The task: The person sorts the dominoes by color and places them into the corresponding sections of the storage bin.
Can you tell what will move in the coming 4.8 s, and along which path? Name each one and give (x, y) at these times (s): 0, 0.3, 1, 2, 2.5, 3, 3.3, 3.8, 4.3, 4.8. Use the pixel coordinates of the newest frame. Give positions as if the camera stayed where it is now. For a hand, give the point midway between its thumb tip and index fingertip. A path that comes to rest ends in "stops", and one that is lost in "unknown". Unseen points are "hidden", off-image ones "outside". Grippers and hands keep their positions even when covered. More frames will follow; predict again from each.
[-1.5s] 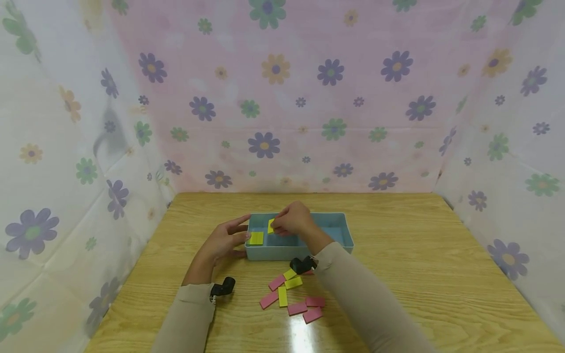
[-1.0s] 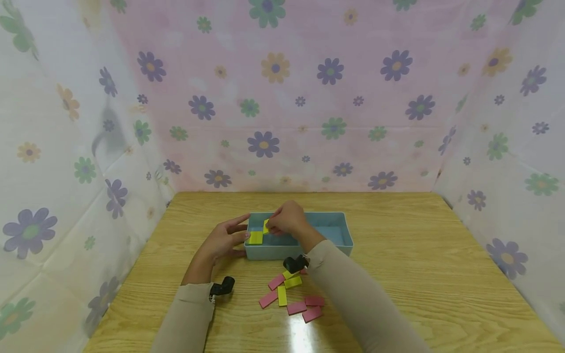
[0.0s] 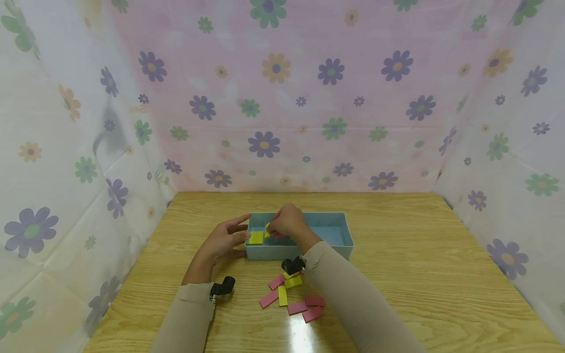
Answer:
right hand: (272, 230) (273, 230) (274, 221) (270, 217) (270, 219) (279, 224) (287, 233) (298, 245) (299, 258) (294, 268)

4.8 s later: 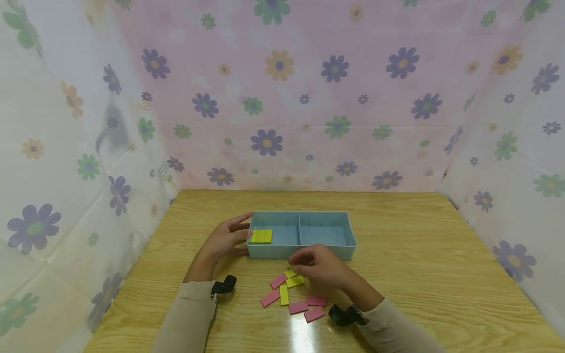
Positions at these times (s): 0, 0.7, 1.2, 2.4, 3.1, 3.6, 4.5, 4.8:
yellow domino: (292, 273) (293, 275) (297, 277) (301, 278) (300, 277) (299, 278) (292, 261) (288, 248)
right hand: (296, 267) (297, 273) (300, 277) (301, 280) (301, 279) (301, 279) (296, 263) (292, 248)

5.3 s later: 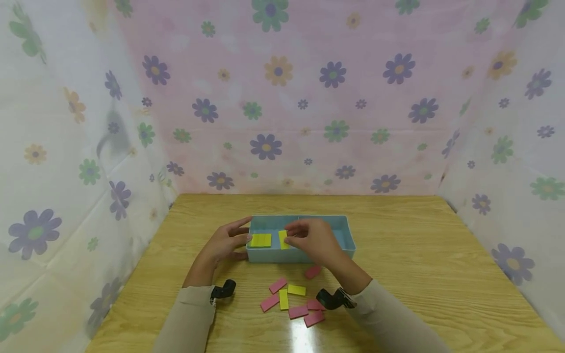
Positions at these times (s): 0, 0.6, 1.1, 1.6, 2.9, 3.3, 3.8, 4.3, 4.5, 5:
right hand: (289, 237) (286, 230) (284, 229) (283, 231) (282, 233) (281, 233) (276, 229) (272, 225) (273, 222) (275, 220)

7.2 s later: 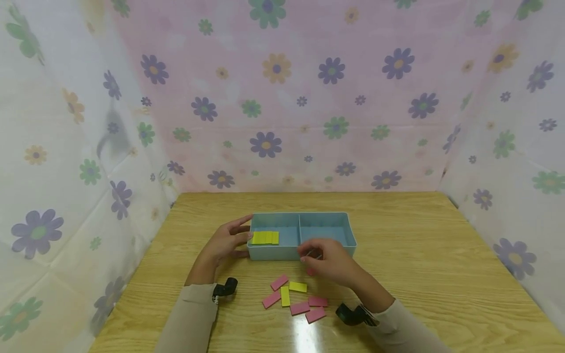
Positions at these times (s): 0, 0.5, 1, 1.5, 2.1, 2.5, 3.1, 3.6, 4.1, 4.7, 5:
yellow domino: (298, 286) (298, 286) (297, 286) (297, 286) (301, 283) (301, 283) (302, 284) (302, 280) (300, 270) (298, 256) (295, 247)
right hand: (304, 258) (306, 277) (304, 286) (303, 288) (305, 286) (305, 284) (305, 284) (305, 278) (305, 270) (301, 256) (299, 246)

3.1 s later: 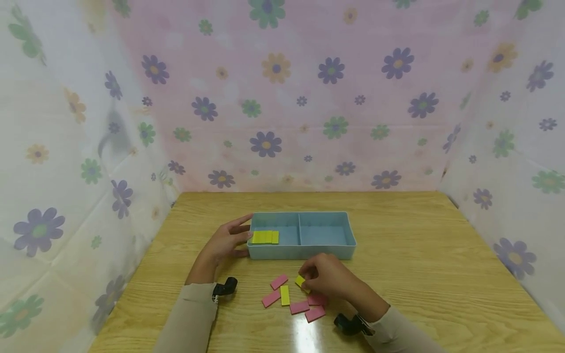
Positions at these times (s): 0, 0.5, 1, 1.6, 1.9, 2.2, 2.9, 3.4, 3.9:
yellow domino: (302, 283) (301, 279) (300, 269) (298, 255) (295, 247) (292, 241) (290, 227) stops
right hand: (305, 283) (305, 277) (304, 269) (301, 255) (298, 245) (296, 237) (294, 225) stops

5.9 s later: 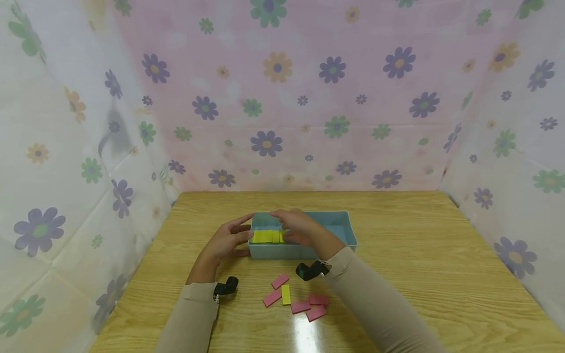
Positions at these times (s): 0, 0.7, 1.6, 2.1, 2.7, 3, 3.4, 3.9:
right hand: (279, 213) (282, 215) (290, 246) (302, 265) (299, 278) (293, 290) (291, 292) (297, 285)

